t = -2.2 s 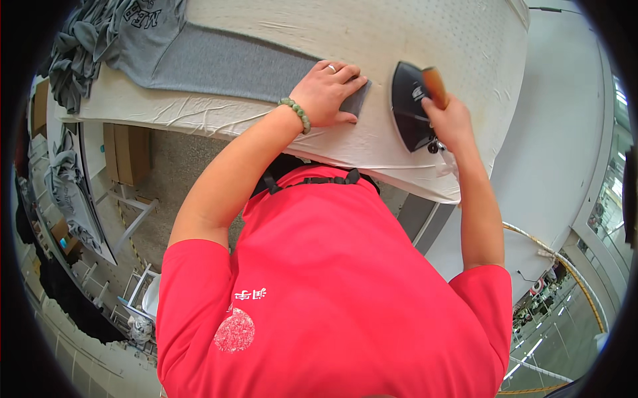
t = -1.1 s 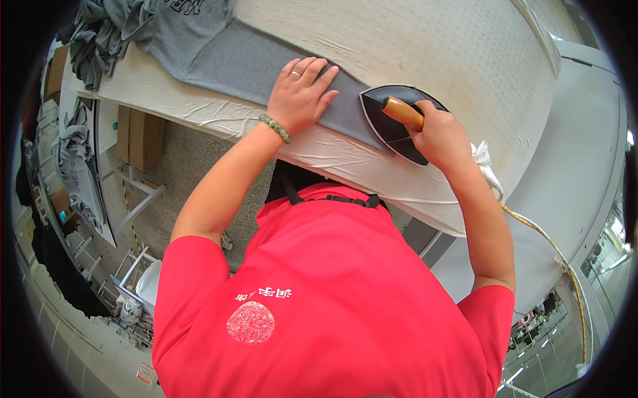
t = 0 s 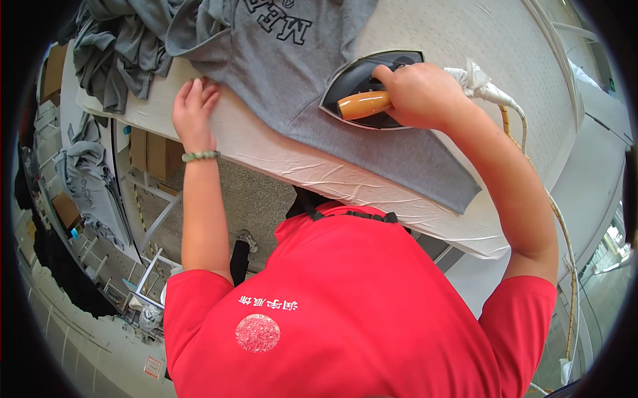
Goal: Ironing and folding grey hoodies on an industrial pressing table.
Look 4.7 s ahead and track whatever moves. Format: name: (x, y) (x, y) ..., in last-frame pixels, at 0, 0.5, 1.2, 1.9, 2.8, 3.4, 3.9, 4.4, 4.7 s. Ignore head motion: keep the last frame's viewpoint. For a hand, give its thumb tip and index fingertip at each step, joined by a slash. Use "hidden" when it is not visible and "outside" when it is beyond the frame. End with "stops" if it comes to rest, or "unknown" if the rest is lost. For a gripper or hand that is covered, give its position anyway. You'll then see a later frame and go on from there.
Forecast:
black steam iron with wooden handle: (373, 92) (391, 151) (533, 235) stops
grey MERCI hoodie: (279, 50) (277, 55) (339, 61) (421, 148) (405, 143) (384, 197) (367, 193) (526, 76) (605, 126)
left hand: (195, 81)/(199, 78) (188, 64)/(201, 54) unknown
right hand: (393, 104)/(391, 83) (397, 154)/(406, 128) (431, 193)/(440, 182) (476, 242)/(478, 239) (484, 186)/(487, 186) (468, 216)/(467, 212) (447, 161)/(447, 154) (614, 251)/(619, 240) unknown

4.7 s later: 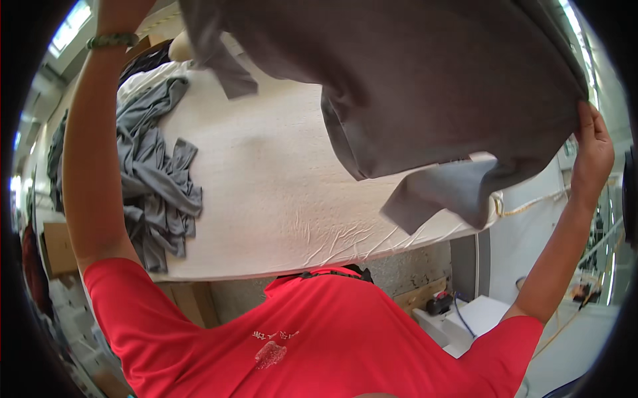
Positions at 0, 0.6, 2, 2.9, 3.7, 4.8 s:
grey MERCI hoodie: (409, 85) (379, 143) (335, 147) (332, 160) (345, 151) (359, 140)
left hand: outside outside (267, 93)/(274, 90) (220, 215)/(218, 216) (263, 238)/(256, 231) (395, 97)/(394, 91)
right hand: (585, 112)/(583, 101) (547, 210)/(542, 200) (267, 233)/(271, 232) (285, 257)/(280, 247) (416, 205)/(414, 202) (398, 96)/(401, 101)

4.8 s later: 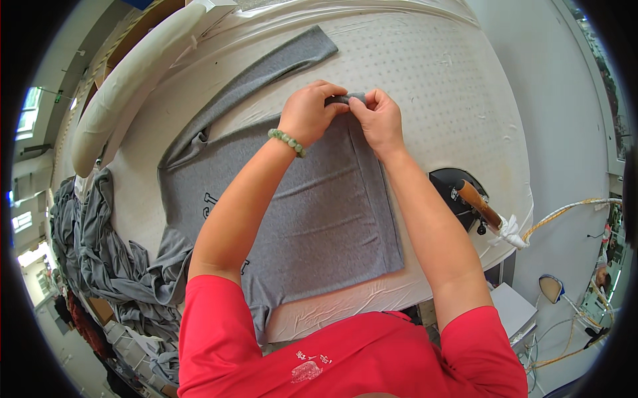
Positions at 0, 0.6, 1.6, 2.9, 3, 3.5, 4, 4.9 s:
grey MERCI hoodie: (294, 209) (299, 210) (308, 276) (284, 206) (280, 203) (278, 214) (278, 215) (284, 248)
left hand: (343, 106)/(341, 91) (340, 89)/(336, 78) (226, 26)/(241, 18) (361, 150)/(356, 122) (366, 158)/(358, 127) (381, 144)/(358, 112) (398, 231)/(388, 198) (271, 311)/(273, 308)
right hand: (351, 99)/(358, 105) (375, 241)/(386, 237) (373, 352)/(386, 347) (355, 107)/(358, 119) (358, 93)/(356, 107) (388, 269)/(390, 266) (394, 266)/(404, 258) (378, 247)/(380, 219)

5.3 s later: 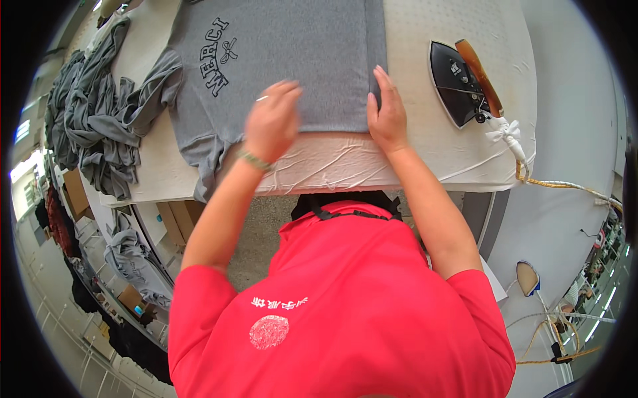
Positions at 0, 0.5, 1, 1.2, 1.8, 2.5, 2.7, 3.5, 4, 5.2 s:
grey MERCI hoodie: (274, 60) (272, 63) (275, 59) (273, 54) (274, 43) (284, 46) (287, 42) (279, 33) (264, 59) (240, 63)
left hand: (295, 110)/(301, 94) (376, 103)/(373, 76) (378, 105)/(375, 77) (381, 121)/(380, 92) outside outside outside (365, 8)/outside (385, 130)/(386, 100) (123, 87)/(116, 87)
right hand: (370, 96)/(378, 71) (380, 95)/(387, 90) (383, 108)/(387, 99) (350, 82)/(361, 54) outside outside outside outside (339, 37)/(356, 9) (368, 72)/(387, 44)

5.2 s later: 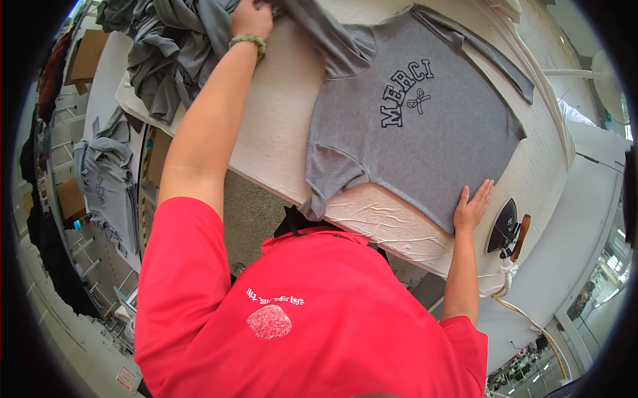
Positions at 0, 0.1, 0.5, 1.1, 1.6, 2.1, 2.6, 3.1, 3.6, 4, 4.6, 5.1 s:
grey MERCI hoodie: (419, 119) (417, 117) (408, 118) (407, 122) (407, 120) (403, 120) (413, 110) (418, 122) (414, 131) stops
left hand: (274, 4)/outside (278, 25)/(263, 15) (318, 135)/(317, 142) (314, 129)/(318, 136) (320, 135)/(319, 142) (309, 140)/(301, 142) (303, 130)/(315, 96) (299, 130)/(321, 85) (325, 149)/(329, 138) (330, 145)/(328, 140) (331, 149)/(329, 140) (282, 201)/(275, 192)
right hand: (466, 187)/(489, 179) (467, 184)/(486, 175) (323, 83)/(318, 81) (340, 77)/(340, 77) (339, 79)/(342, 77) (331, 73)/(330, 69) (360, 129)/(359, 99) (380, 137)/(381, 108) (366, 177)/(367, 168) (366, 174)/(369, 173) (347, 156)/(350, 144) (318, 133)/(313, 111)

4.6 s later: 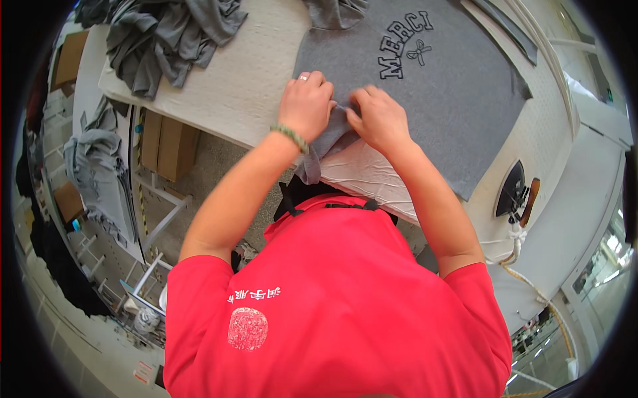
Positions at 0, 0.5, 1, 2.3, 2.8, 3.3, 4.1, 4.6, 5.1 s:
black steam iron with wooden handle: (516, 192) (516, 192) (516, 192) (514, 193) (520, 175) (319, 71) (305, 88) (426, 126) (476, 101)
grey MERCI hoodie: (424, 90) (425, 86) (415, 76) (424, 78) (415, 78) (421, 73) (410, 87) (414, 71) (412, 67)
left hand: (332, 106)/(329, 96) (280, 163)/(272, 155) (307, 90)/(299, 93) (294, 86)/(314, 31) (290, 85)/(315, 27) (302, 85)/(279, 45) (300, 174)/(301, 178) (267, 143)/(261, 141) outside
right hand: (349, 113)/(351, 100) (316, 89)/(310, 66) (333, 93)/(323, 74) (518, 176)/(541, 179) (529, 183)/(529, 185) (333, 60)/(349, 49) (320, 81)/(328, 66) (442, 125)/(447, 102) (465, 43)/(464, 26)

